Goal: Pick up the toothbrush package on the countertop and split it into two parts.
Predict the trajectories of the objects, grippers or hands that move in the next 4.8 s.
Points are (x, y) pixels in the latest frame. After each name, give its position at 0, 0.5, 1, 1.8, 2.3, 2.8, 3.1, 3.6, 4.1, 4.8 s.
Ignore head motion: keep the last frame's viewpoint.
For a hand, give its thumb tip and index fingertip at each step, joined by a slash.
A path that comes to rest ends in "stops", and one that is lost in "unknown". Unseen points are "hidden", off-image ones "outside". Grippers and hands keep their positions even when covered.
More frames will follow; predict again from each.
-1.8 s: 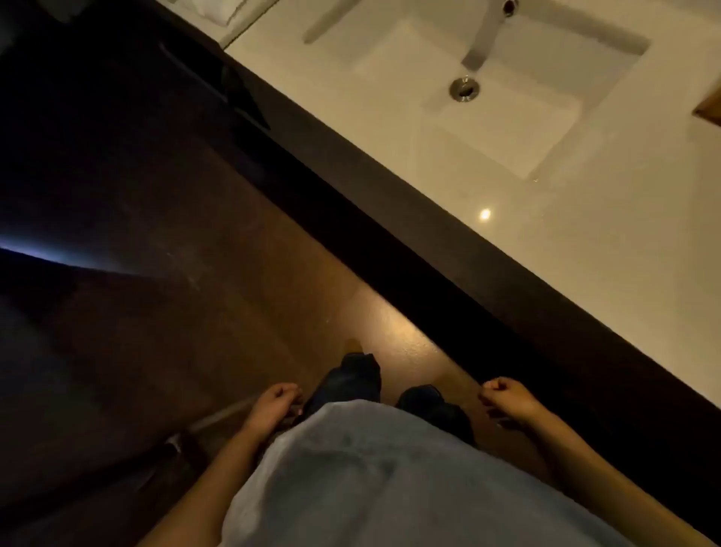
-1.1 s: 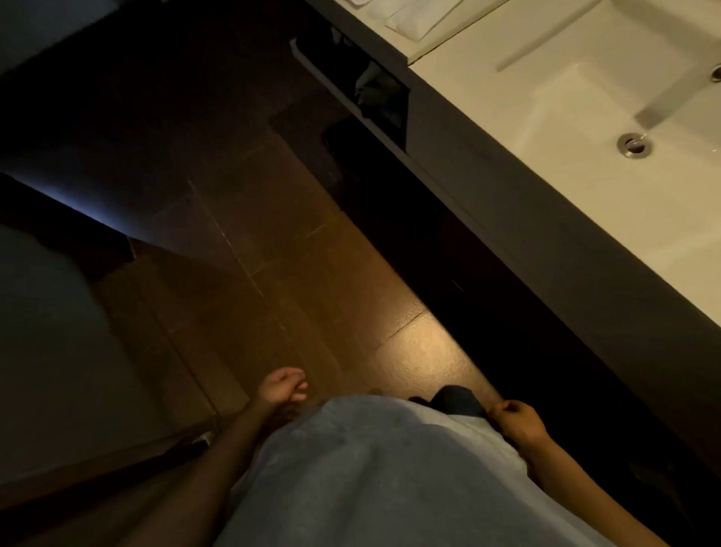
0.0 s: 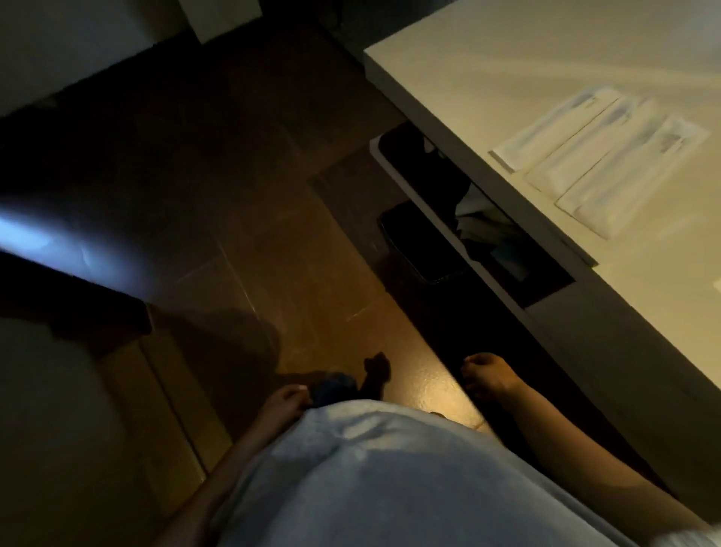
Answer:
white toothbrush package: (554, 129) (554, 129) (554, 129) (555, 126) (559, 134) (558, 160) (574, 168) (567, 167) (572, 167) (505, 341)
white toothbrush package: (588, 147) (588, 147) (588, 147) (588, 147) (584, 146) (590, 154) (596, 135) (601, 135) (614, 146) (528, 367)
white toothbrush package: (614, 166) (614, 166) (614, 166) (612, 164) (609, 174) (601, 185) (599, 185) (597, 180) (606, 193) (479, 481)
white toothbrush package: (642, 176) (642, 176) (642, 176) (636, 169) (627, 187) (621, 195) (613, 187) (598, 184) (622, 196) (499, 500)
left hand: (304, 394)/(311, 395) (302, 271)/(308, 271) (339, 244)/(340, 246) (573, 116)/(580, 90) (551, 171)/(572, 139) (559, 136)/(551, 136) (575, 151)/(572, 140) (576, 150)/(570, 150) (568, 155)/(580, 148) (501, 330)/(515, 336)
right hand: (465, 369)/(462, 368) (418, 368)/(420, 366) (469, 297)/(467, 298) (599, 159)/(655, 135) (577, 189)/(605, 181) (620, 183)/(615, 195) (626, 173)/(618, 182) (590, 166)/(600, 163) (607, 182)/(626, 177) (487, 495)/(497, 507)

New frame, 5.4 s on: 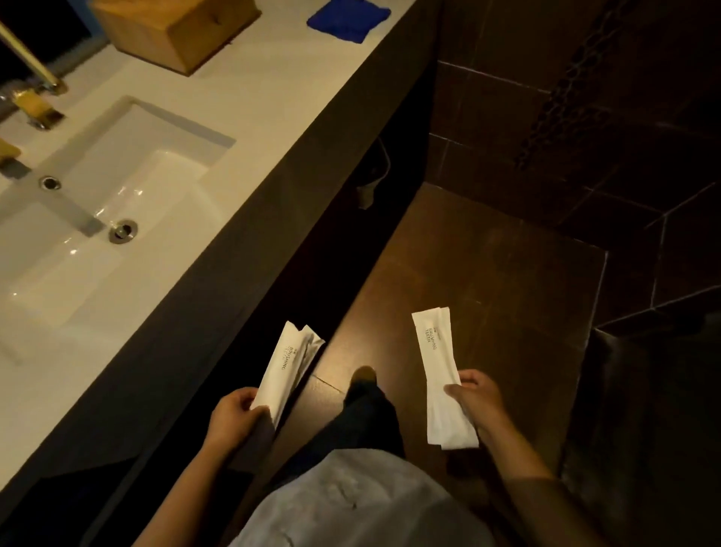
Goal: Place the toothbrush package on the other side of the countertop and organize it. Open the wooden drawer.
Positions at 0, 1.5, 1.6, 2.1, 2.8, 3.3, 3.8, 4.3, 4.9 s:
white toothbrush package: (277, 380) (397, 135) (388, 117) (306, 35) (303, 56) (312, 61) (310, 52) (325, 50) (325, 50)
white toothbrush package: (296, 368) (411, 85) (400, 63) outside (304, 7) (311, 15) (310, 8) hidden hidden
white toothbrush package: (445, 370) (456, 54) (443, 37) outside (315, 14) (320, 7) (322, 7) (321, 1) (321, 1)
white toothbrush package: (442, 379) (456, 71) (442, 54) outside (317, 33) (323, 26) (322, 27) (320, 17) (320, 17)
left hand: (265, 411)/(265, 398) (411, 122)/(412, 105) (402, 97)/(400, 86) (321, 11)/(320, 2) (313, 36)/(317, 29) (322, 34)/(293, 30) (355, 39)/(327, 20) outside outside
right hand: (442, 387)/(450, 380) (469, 74)/(467, 63) (454, 59)/(452, 46) outside (323, 27)/(319, 28) (330, 20)/(321, 9) (339, 29)/(325, 29) (283, 26)/(266, 4) (221, 23)/(226, 24)

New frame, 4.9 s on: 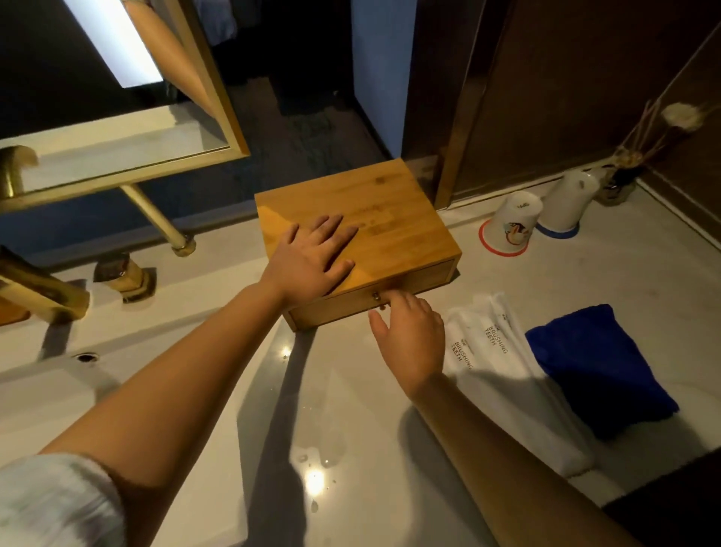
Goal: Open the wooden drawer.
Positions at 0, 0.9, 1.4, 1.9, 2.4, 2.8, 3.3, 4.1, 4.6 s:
white toothbrush package: (496, 395) (496, 395) (496, 395) (507, 379) (560, 366) (540, 361) (554, 371) stops
white toothbrush package: (536, 372) (536, 372) (536, 372) (539, 364) (593, 345) (578, 344) stops
white toothbrush package: (519, 381) (519, 381) (519, 381) (528, 371) (581, 353) (563, 350) stops
wooden drawer: (375, 295) (384, 321) (396, 347) (396, 347) (396, 347) (396, 347) (399, 348) (402, 360) (416, 383)
right hand: (370, 307)/(381, 301) (383, 329)/(384, 325) (422, 370)/(425, 360) (483, 411)/(481, 360) (552, 367)/(546, 338) (516, 364)/(519, 328) (417, 359)/(411, 341) (401, 380)/(402, 393) (424, 411)/(420, 427)

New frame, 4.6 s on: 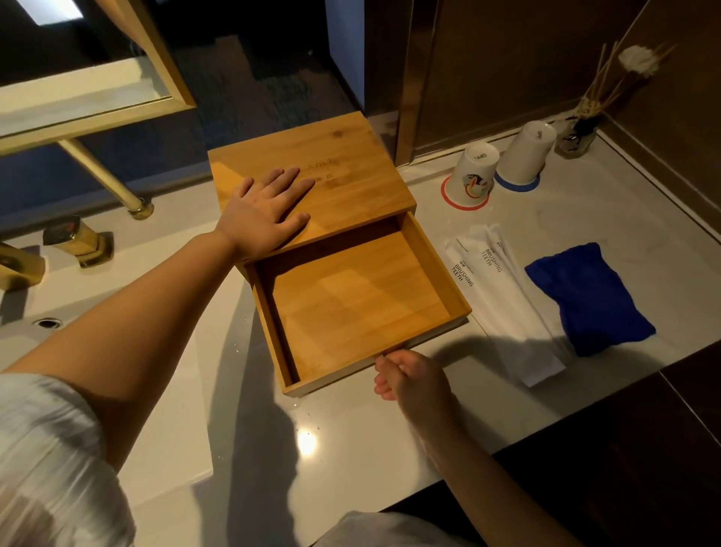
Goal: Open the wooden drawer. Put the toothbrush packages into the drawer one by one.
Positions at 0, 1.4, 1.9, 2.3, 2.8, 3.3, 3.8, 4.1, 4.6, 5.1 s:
white toothbrush package: (500, 315) (501, 303) (505, 288) (394, 260) (349, 289) (343, 270) (336, 255) (336, 256) (341, 253) (341, 253)
white toothbrush package: (516, 299) (516, 299) (516, 299) (516, 299) (516, 299) (516, 299) (516, 299) (516, 299) (507, 288) (504, 285)
left hand: (308, 210)/(310, 174) (294, 225)/(290, 191) stops
right hand: (378, 355)/(373, 369) (491, 304)/(494, 294) (514, 284)/(519, 290) (421, 256)/(418, 254) (371, 300)/(364, 293) (339, 303)/(338, 263) (317, 302)/(314, 260) (319, 305)/(316, 265) (491, 307)/(499, 277) (510, 285)/(512, 284)

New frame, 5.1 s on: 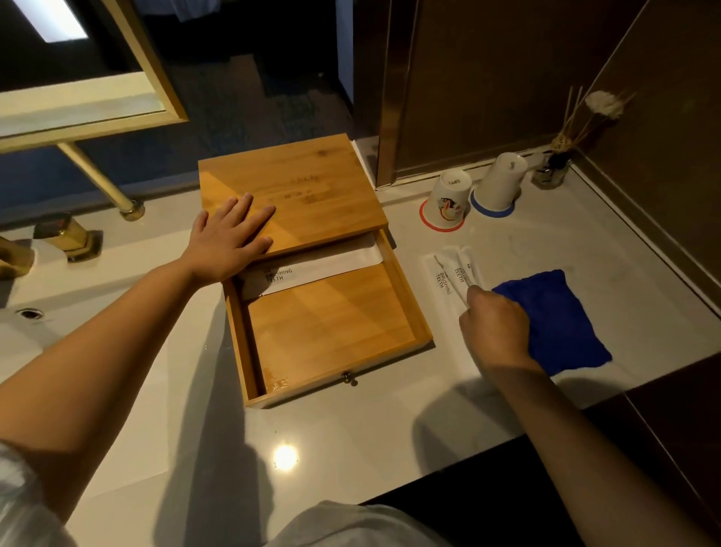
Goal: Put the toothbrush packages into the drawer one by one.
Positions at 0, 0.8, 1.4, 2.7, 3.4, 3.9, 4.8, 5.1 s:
white toothbrush package: (455, 316) (455, 316) (455, 316) (455, 316) (455, 316) (450, 301) (325, 329) (324, 342)
white toothbrush package: (469, 305) (321, 274) (326, 301) (319, 291) stops
right hand: (473, 305)/(476, 303) (332, 282)/(331, 278) (312, 322)/(300, 302) (299, 330)/(313, 288) (440, 318)/(455, 303) (455, 309)/(463, 314) (339, 328)/(330, 323) (327, 345)/(330, 346)

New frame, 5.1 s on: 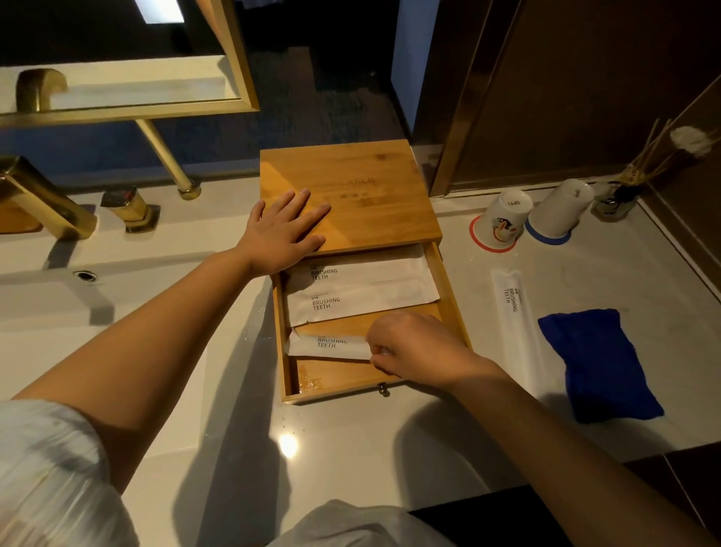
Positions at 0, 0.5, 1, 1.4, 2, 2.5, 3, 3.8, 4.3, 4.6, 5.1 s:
white toothbrush package: (363, 348) (365, 343) (364, 331) (364, 329) (362, 335) (364, 334) (366, 330) (363, 336) stops
white toothbrush package: (518, 335) (518, 335) (518, 335) (518, 335) (518, 335) (518, 335) (518, 335) (518, 322) (383, 309) (370, 329) (369, 362)
right hand: (367, 353)/(370, 354) (381, 341)/(382, 323) (358, 356)/(382, 317) (369, 348)/(384, 310) (359, 321)/(371, 279) (338, 347)/(334, 306) (320, 359)/(319, 321) (531, 332)/(532, 326) (383, 332)/(385, 319) (369, 358)/(364, 341) (365, 359)/(361, 361)

